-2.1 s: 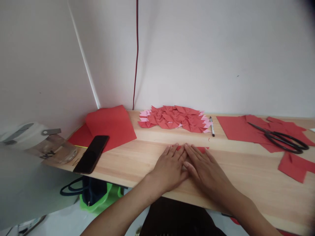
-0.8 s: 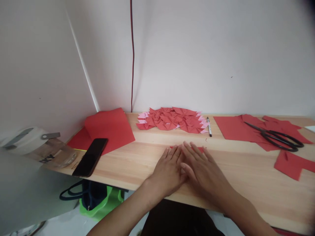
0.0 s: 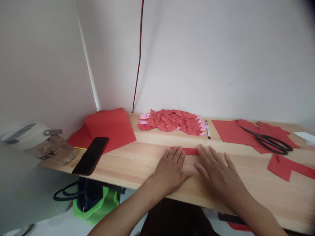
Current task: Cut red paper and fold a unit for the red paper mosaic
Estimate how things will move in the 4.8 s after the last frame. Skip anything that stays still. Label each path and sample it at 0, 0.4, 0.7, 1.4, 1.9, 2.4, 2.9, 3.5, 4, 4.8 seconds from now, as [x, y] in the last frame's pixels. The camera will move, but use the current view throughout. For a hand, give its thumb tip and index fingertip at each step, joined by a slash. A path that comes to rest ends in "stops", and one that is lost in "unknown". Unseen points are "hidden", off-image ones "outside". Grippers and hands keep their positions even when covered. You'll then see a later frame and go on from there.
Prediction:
folded red paper strip: [190, 151] [186, 151] [186, 152] [188, 151] [189, 151] [191, 169] [190, 170] [186, 128] [185, 139] [185, 141]
left hand: [193, 173]/[185, 153] [188, 173]/[183, 153] [189, 171]/[181, 149] [191, 169]/[187, 150] [192, 171]/[186, 152] [182, 174]/[186, 165] [191, 175]/[185, 167] [187, 128]/[184, 131] [186, 134]/[187, 135] [186, 139]/[188, 132]
right hand: [198, 165]/[197, 149] [188, 165]/[185, 151] [189, 165]/[187, 150] [185, 162]/[185, 147] [198, 167]/[195, 154] [199, 173]/[195, 162] [197, 172]/[196, 169] [190, 134]/[197, 140] [194, 135]/[189, 128] [193, 139]/[189, 138]

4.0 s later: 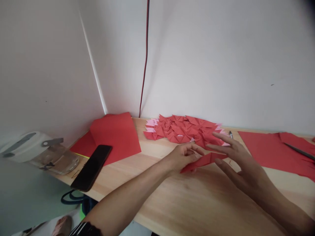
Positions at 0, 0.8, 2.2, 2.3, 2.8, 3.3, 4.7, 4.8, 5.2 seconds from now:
folded red paper strip: [203, 161] [203, 164] [202, 162] [202, 161] [203, 164] [203, 165] [206, 168] [206, 167] [208, 170]
left hand: [206, 156]/[206, 155] [205, 163]/[208, 153] [199, 160]/[202, 160] [199, 159]/[203, 160] [199, 163]/[204, 163] [196, 163]/[202, 160] [201, 162]/[206, 165] [201, 163]/[206, 165] [201, 166]/[208, 168]
right hand: [217, 158]/[209, 146] [214, 161]/[207, 157] [212, 165]/[211, 168] [212, 164]/[211, 167] [211, 161]/[211, 165] [214, 161]/[214, 163] [211, 164]/[209, 165] [212, 164]/[210, 166] [212, 161]/[210, 169]

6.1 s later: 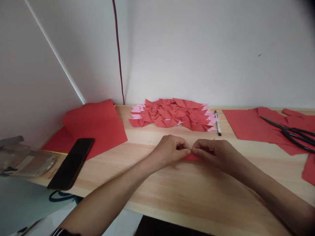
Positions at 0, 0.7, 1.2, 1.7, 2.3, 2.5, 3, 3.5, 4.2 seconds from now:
left hand: [190, 151]/[191, 155] [190, 156]/[187, 158] [190, 175]/[192, 159] [189, 178]/[192, 161] [188, 178]/[190, 160] [181, 184]/[178, 163] [208, 197]/[192, 159] [201, 187]/[193, 159] [189, 179]/[188, 157]
right hand: [194, 148]/[196, 155] [199, 155]/[192, 157] [198, 174]/[192, 158] [197, 179]/[197, 156] [192, 182]/[189, 157] [192, 181]/[190, 157] [198, 178]/[192, 158] [200, 181]/[196, 157] [194, 180]/[190, 159]

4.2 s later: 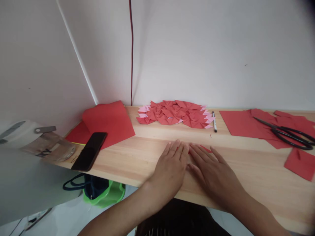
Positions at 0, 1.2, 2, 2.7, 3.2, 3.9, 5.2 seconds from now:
left hand: [187, 164]/[186, 147] [194, 165]/[191, 149] [185, 163]/[184, 149] [180, 154]/[181, 156] [190, 151]/[188, 152] [189, 150]/[188, 153] [184, 148]/[185, 150]
right hand: [191, 165]/[188, 150] [201, 157]/[196, 154] [197, 156]/[191, 151] [204, 151]/[194, 153] [204, 150]/[195, 153] [194, 149]/[197, 154] [202, 149]/[198, 150]

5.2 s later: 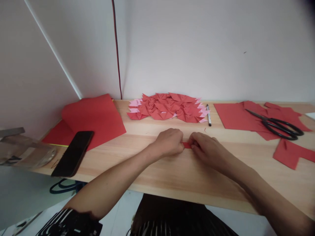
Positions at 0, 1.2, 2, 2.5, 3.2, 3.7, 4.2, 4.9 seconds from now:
right hand: [196, 145]/[193, 146] [190, 145]/[191, 147] [193, 145]/[191, 147] [185, 160]/[184, 147] [195, 160]/[192, 148] [185, 162]/[184, 148] [187, 159]/[186, 149] [183, 161]/[183, 147]

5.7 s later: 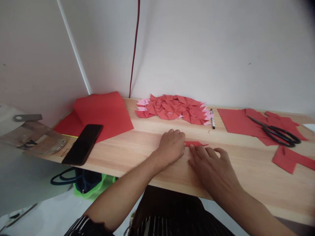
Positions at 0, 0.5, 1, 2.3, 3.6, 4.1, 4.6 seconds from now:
folded red paper strip: [188, 144] [189, 144] [195, 123] [192, 131] [196, 137] [194, 130] [189, 124]
left hand: [184, 144]/[182, 143] [185, 144]/[182, 143] [187, 123]/[182, 128] [193, 130]/[193, 130] [198, 136]/[197, 138] [197, 128]/[195, 131] [190, 122]/[192, 122]
right hand: [193, 156]/[191, 146] [195, 156]/[189, 146] [207, 126]/[201, 117] [192, 125]/[194, 131] [195, 125]/[200, 133] [205, 119]/[201, 113] [198, 132]/[188, 127]

